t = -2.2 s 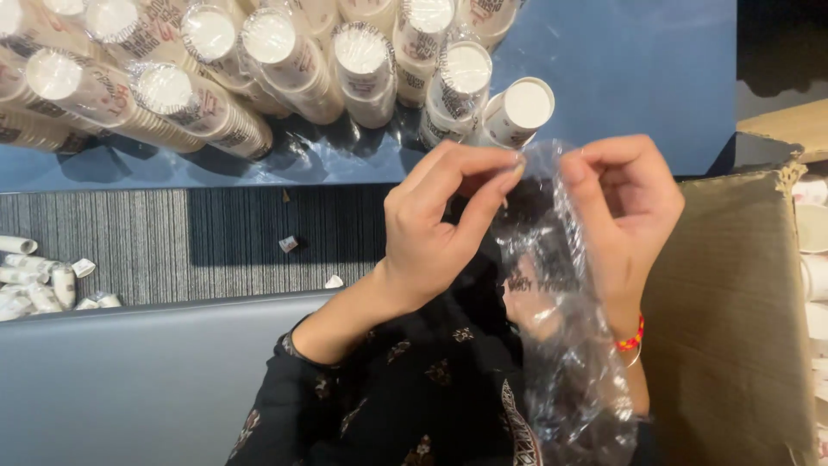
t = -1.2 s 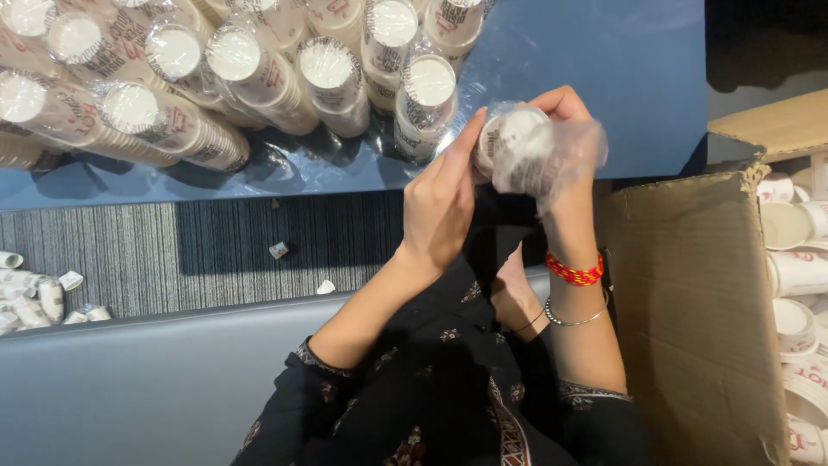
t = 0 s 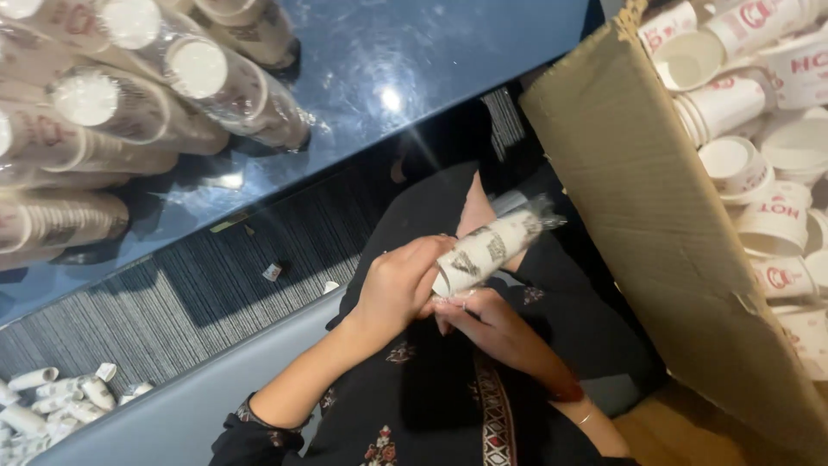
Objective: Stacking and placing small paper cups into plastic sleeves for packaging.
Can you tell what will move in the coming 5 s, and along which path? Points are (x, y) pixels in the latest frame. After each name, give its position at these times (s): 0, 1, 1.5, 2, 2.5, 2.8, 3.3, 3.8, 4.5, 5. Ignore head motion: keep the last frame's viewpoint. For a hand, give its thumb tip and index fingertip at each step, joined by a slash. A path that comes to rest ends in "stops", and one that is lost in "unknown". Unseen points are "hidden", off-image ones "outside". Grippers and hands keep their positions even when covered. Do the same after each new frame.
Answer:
clear printed plastic sleeve: (494, 246) (501, 258) (491, 296) (461, 273) (431, 219) (261, 221) (67, 184) hidden hidden hidden
tall stack of paper cups: (485, 252) (494, 264) (497, 302) (466, 279) (428, 230) (252, 227) (62, 185) hidden hidden hidden
short stack of nested paper cups: hidden hidden hidden hidden hidden hidden hidden (788, 363) (782, 318) (606, 337)
left hand: (442, 264)/(450, 247) (480, 316)/(507, 242) (489, 316)/(521, 272) (465, 295)/(502, 227) (443, 205)/(447, 204) (287, 212)/(253, 194) (149, 181)/(50, 210) (415, 239)/(381, 226) (527, 319)/(548, 317) (594, 370)/(651, 324)
right hand: (447, 311)/(439, 310) (487, 273)/(488, 269) (509, 316)/(503, 300) (511, 279)/(490, 262) (461, 271)/(478, 247) (438, 265)/(434, 258) (472, 260)/(481, 241) (647, 356)/(658, 357) (809, 325)/outside (695, 366)/(707, 357)

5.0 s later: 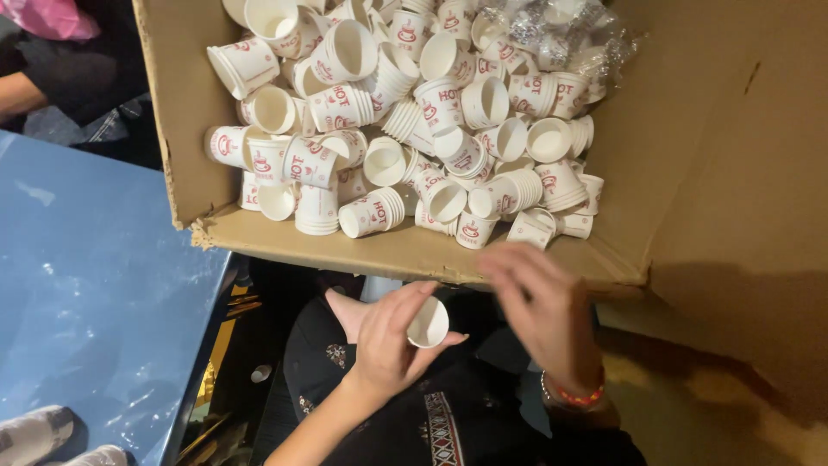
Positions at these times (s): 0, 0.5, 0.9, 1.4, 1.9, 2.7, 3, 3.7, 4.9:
short stack of nested paper cups: (426, 322) (412, 342) (418, 341) (416, 347) (412, 340) (407, 346) (406, 346) (397, 351) (396, 341)
white paper cup with red print: (532, 229) (508, 228) (436, 309) hidden hidden hidden hidden hidden hidden
white paper cup with red print: hidden hidden (522, 230) (524, 228) (467, 281) hidden hidden hidden hidden
white paper cup with red print: hidden hidden hidden hidden hidden (513, 175) (540, 180) (402, 333) hidden
left hand: (461, 339)/(428, 289) (445, 363)/(406, 309) (451, 365)/(402, 284) (443, 372)/(420, 315) (438, 369)/(402, 295) (432, 372)/(409, 317) (432, 372)/(408, 317) (431, 371)/(387, 296) (424, 360)/(396, 305)
right hand: (489, 273)/(486, 260) (503, 244)/(526, 209) (460, 324)/(466, 303) (548, 249)/(528, 236) (506, 289)/(501, 285) (524, 189)/(533, 147) (569, 190)/(573, 169) (432, 345)/(426, 328) (527, 206)/(526, 197)

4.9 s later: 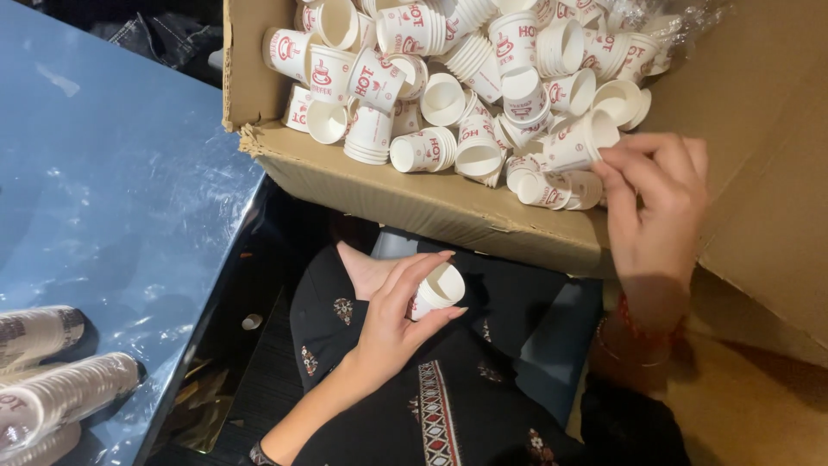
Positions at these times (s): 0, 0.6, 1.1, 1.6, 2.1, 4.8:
short stack of nested paper cups: (436, 291) (437, 289) (442, 283) (443, 283) (449, 271) (336, 31)
left hand: (460, 315)/(442, 255) (461, 308)/(446, 253) (468, 308)/(446, 240) (466, 306)/(443, 239) (463, 297)/(447, 236) (366, 43)/(333, 1)
right hand: (595, 174)/(595, 164) (549, 199)/(550, 179) (521, 203)/(522, 163) (527, 185)/(534, 152) (538, 188)/(551, 145) unknown

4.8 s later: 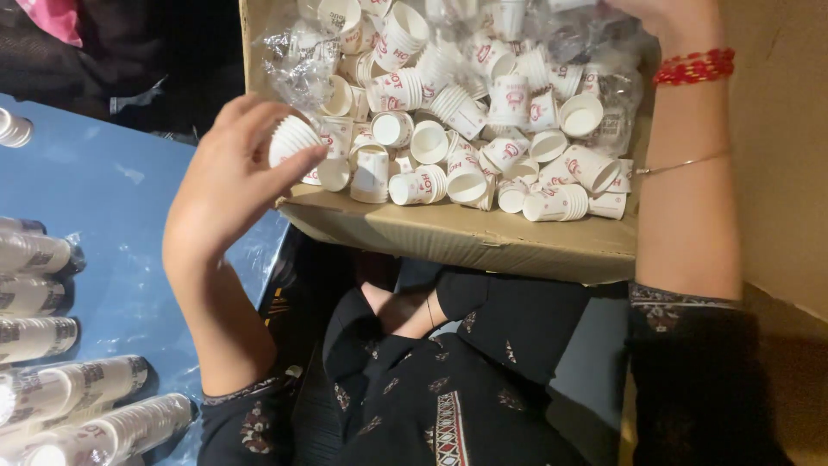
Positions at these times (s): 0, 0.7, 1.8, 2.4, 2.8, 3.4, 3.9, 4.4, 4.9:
short stack of nested paper cups: (295, 145) hidden (435, 337) (424, 333) (428, 331) (416, 338) (420, 328) (414, 329) (412, 324)
white paper cup with red print: hidden hidden (434, 178) (453, 178) (519, 208) (427, 311) hidden hidden hidden
white paper cup with red print: hidden hidden hidden hidden (474, 202) (474, 202) (474, 202) (473, 202) (414, 278)
left hand: (319, 151)/(291, 122) outside/(429, 17) (455, 350)/(449, 298) (445, 344)/(437, 298) (449, 345)/(437, 290) (447, 347)/(425, 288) (444, 341)/(426, 287) (439, 341)/(420, 295) (437, 337)/(397, 268)

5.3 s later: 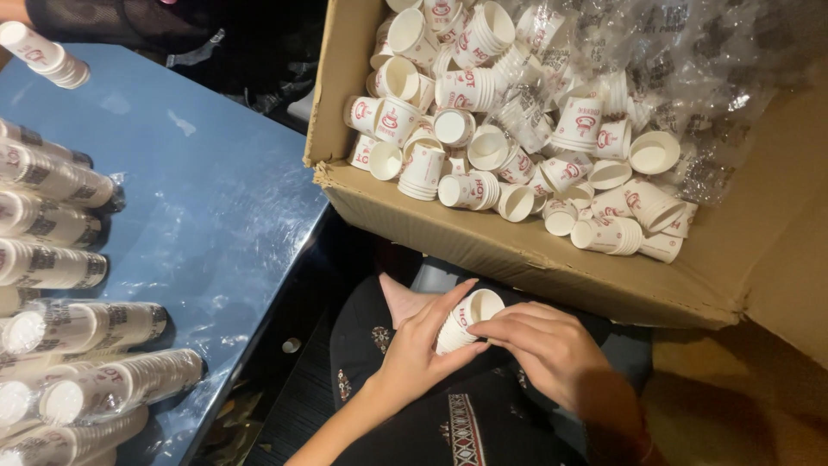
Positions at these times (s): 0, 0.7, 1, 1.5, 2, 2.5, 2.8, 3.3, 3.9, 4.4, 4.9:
white paper cup with red print: (515, 202) (513, 305) hidden hidden hidden hidden hidden hidden hidden hidden hidden
white paper cup with red print: hidden (622, 239) (622, 239) (613, 225) (613, 214) (588, 240) (473, 306) (482, 309) hidden hidden hidden
white paper cup with red print: hidden hidden hidden hidden hidden (563, 205) (563, 205) (571, 199) (604, 208) (484, 300) hidden
left hand: (483, 348)/(469, 280) (500, 348)/(487, 279) (498, 347)/(491, 297) (490, 347)/(483, 296) (487, 343)/(481, 294) (487, 343)/(476, 282) (479, 341)/(454, 271) (488, 345)/(474, 281) (484, 341)/(471, 284) (489, 348)/(466, 271) (487, 345)/(476, 300)
right hand: (500, 347)/(482, 327) (537, 318)/(542, 309) (566, 288)/(563, 277) (623, 229)/(640, 222) (643, 222)/(651, 216) (624, 253)/(648, 246) (499, 315)/(499, 305) (568, 208)/(578, 200) (638, 201)/(648, 208) (498, 323)/(506, 310) (552, 253)/(542, 228)

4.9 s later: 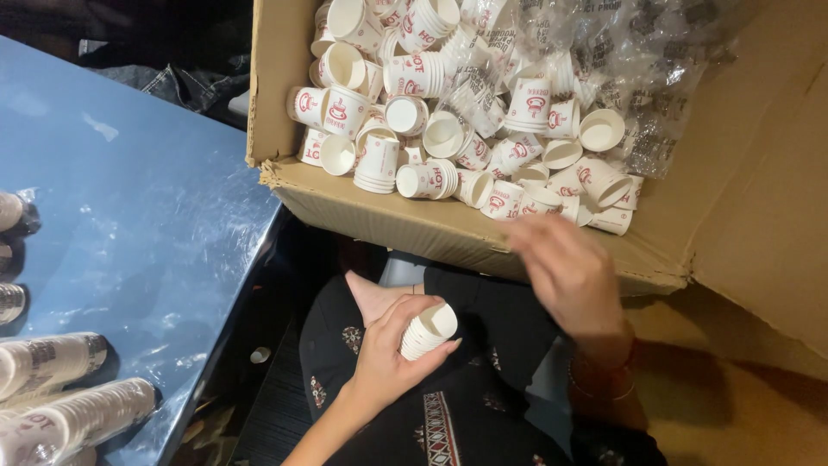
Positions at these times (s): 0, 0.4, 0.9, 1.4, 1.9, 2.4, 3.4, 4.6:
white paper cup with red print: (540, 206) (536, 196) (436, 305) hidden hidden hidden hidden hidden
white paper cup with red print: (502, 201) (502, 201) (502, 201) (496, 203) (513, 205) (427, 279) hidden hidden
white paper cup with red print: hidden hidden (551, 214) (551, 214) (551, 214) (551, 214) (556, 205) (444, 300)
left hand: (453, 347)/(438, 303) (453, 343)/(427, 274) (453, 336)/(435, 273) (449, 328)/(433, 278) (455, 335)/(440, 279) (450, 335)/(406, 250) (450, 339)/(437, 283) (456, 343)/(428, 262)
right hand: (509, 250)/(498, 225) (545, 218)/(548, 214) (455, 318)/(456, 310) (528, 216)/(495, 190) (531, 210)/(511, 185) (439, 302)/(443, 285) (573, 200)/(574, 188) (467, 313)/(465, 296)

